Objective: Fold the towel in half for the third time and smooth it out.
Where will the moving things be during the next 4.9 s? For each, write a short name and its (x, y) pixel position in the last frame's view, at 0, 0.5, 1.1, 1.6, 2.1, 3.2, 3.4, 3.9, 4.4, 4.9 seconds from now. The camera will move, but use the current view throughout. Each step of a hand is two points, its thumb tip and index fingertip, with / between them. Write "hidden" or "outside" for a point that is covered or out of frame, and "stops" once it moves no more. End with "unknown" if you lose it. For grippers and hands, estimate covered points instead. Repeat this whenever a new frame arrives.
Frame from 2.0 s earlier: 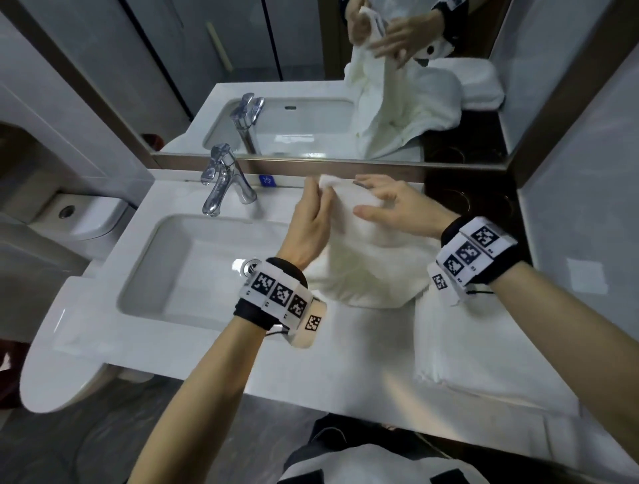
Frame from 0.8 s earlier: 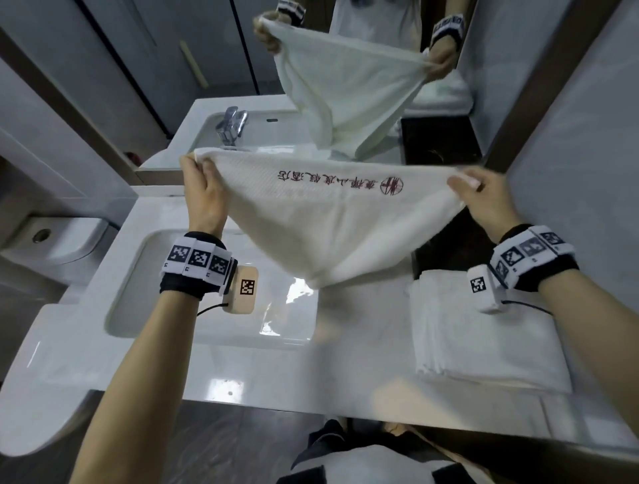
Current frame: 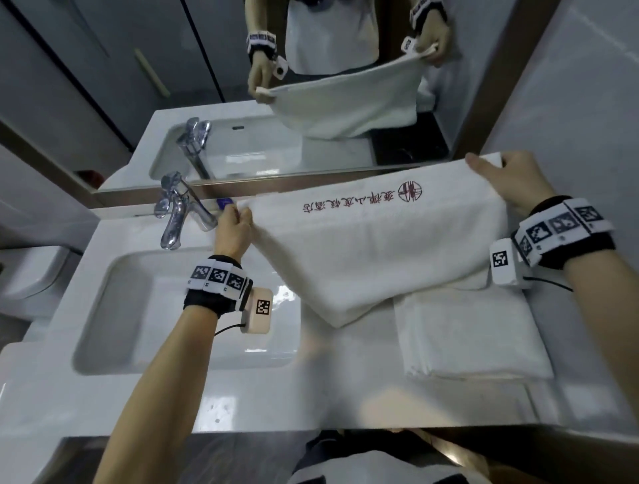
left hand: (244, 208)/(249, 214) (269, 190)/(271, 203) (293, 228)/(284, 235) (288, 239)/(279, 243) (290, 253)/(285, 257) (301, 270)/(300, 267) (321, 279)/(308, 263) (290, 231)/(283, 245) (308, 312)/(301, 282) (265, 230)/(269, 235)
right hand: (465, 155)/(472, 175) (452, 162)/(458, 184) (451, 218)/(459, 224) (458, 218)/(454, 231) (455, 236)/(451, 245) (451, 257)/(454, 250) (453, 262)/(456, 257) (453, 206)/(457, 200) (453, 264)/(459, 263) (470, 199)/(480, 198)

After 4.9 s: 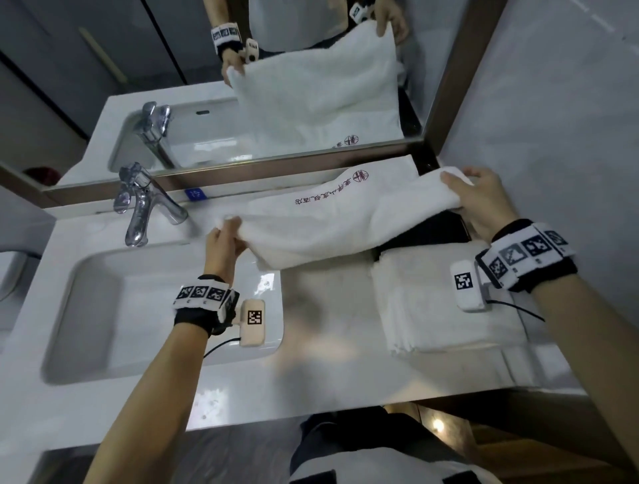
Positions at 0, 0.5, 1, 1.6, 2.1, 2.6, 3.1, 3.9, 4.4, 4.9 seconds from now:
white towel with red logo: (337, 218) (355, 248) (358, 250) (362, 252) (357, 251) (344, 215) (332, 207) (349, 224) (338, 160) (350, 213)
left hand: (238, 219)/(242, 224) (277, 304)/(274, 314) (280, 312)/(273, 314) (273, 329)/(274, 314) (249, 310)/(266, 298) (229, 235)/(239, 241) (237, 203)/(240, 216) (275, 224)/(266, 214) (249, 172)/(244, 159) (264, 265)/(275, 256)
right hand: (443, 175)/(453, 173) (460, 246)/(462, 265) (469, 256)/(478, 264) (469, 274)/(468, 255) (471, 268)/(454, 247) (440, 166)/(436, 169) (410, 146)/(410, 154) (389, 186)/(397, 179) (412, 133)/(415, 118) (450, 221)/(436, 213)

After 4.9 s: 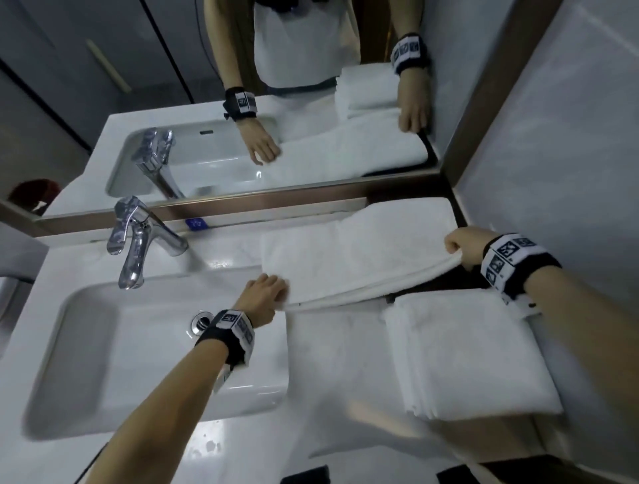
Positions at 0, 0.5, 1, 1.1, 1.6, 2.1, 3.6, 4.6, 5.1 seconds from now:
white towel with red logo: (361, 251) (362, 253) (360, 238) (361, 238) (358, 237) (359, 235) (356, 246) (365, 246) (374, 241)
left hand: (268, 305)/(280, 295) (279, 269)/(275, 286) (281, 272)/(262, 249) (306, 268)/(300, 246) (361, 271)/(361, 255) (324, 271)/(335, 259) (343, 262)/(328, 232) (290, 264)/(275, 260) (370, 267)/(355, 218)
right hand: (471, 264)/(456, 256) (438, 226)/(462, 231) (450, 223)/(458, 223) (450, 228)/(457, 240) (438, 237)/(457, 245) (442, 216)/(436, 222) (391, 234)/(386, 209) (430, 219)/(434, 226) (443, 206)/(446, 209)

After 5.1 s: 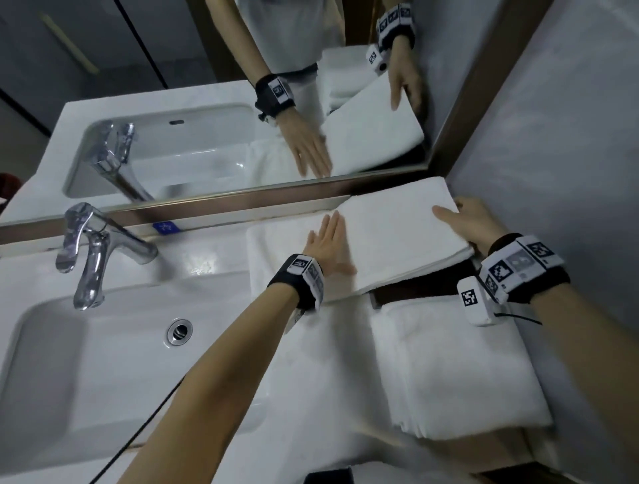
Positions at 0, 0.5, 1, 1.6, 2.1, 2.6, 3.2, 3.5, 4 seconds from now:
white towel with red logo: (359, 245) (356, 237) (293, 259) (296, 255) (286, 285) (282, 333) (439, 353) (481, 360) (410, 404)
stack of folded white towels: (459, 367) (459, 367) (459, 367) (459, 367) (459, 367) (459, 367) (459, 367) (459, 367) (439, 480)
left hand: (355, 272)/(338, 219) (354, 266)/(339, 217) (255, 283)/(268, 291) (276, 257)/(258, 279) (248, 311)/(247, 313) (238, 332)/(236, 344) (374, 352)/(362, 350) (436, 364)/(410, 353) (350, 415)/(335, 414)
right hand: (431, 207)/(434, 210) (386, 194)/(394, 182) (275, 234)/(282, 218) (310, 244)/(311, 224) (305, 285)/(308, 257) (304, 326)/(316, 322) (504, 348)/(504, 334) (548, 362)/(568, 341) (462, 413)/(477, 375)

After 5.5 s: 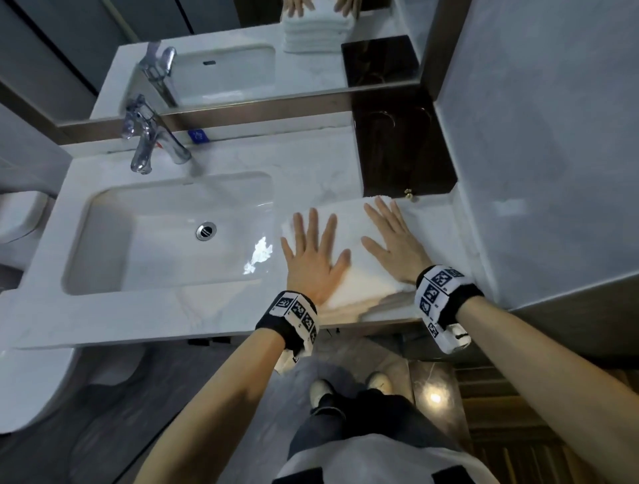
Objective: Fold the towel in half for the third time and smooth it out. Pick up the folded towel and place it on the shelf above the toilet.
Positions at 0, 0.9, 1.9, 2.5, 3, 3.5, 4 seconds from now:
white towel with red logo: (349, 250) (326, 302) (11, 414) outside outside outside outside
stack of folded white towels: (354, 307) hidden hidden outside outside outside outside
left hand: (349, 249)/(332, 215) (278, 308)/(272, 320) outside outside outside outside outside
right hand: (364, 238)/(368, 205) (362, 287)/(365, 307) (40, 386)/(66, 383) outside outside outside outside

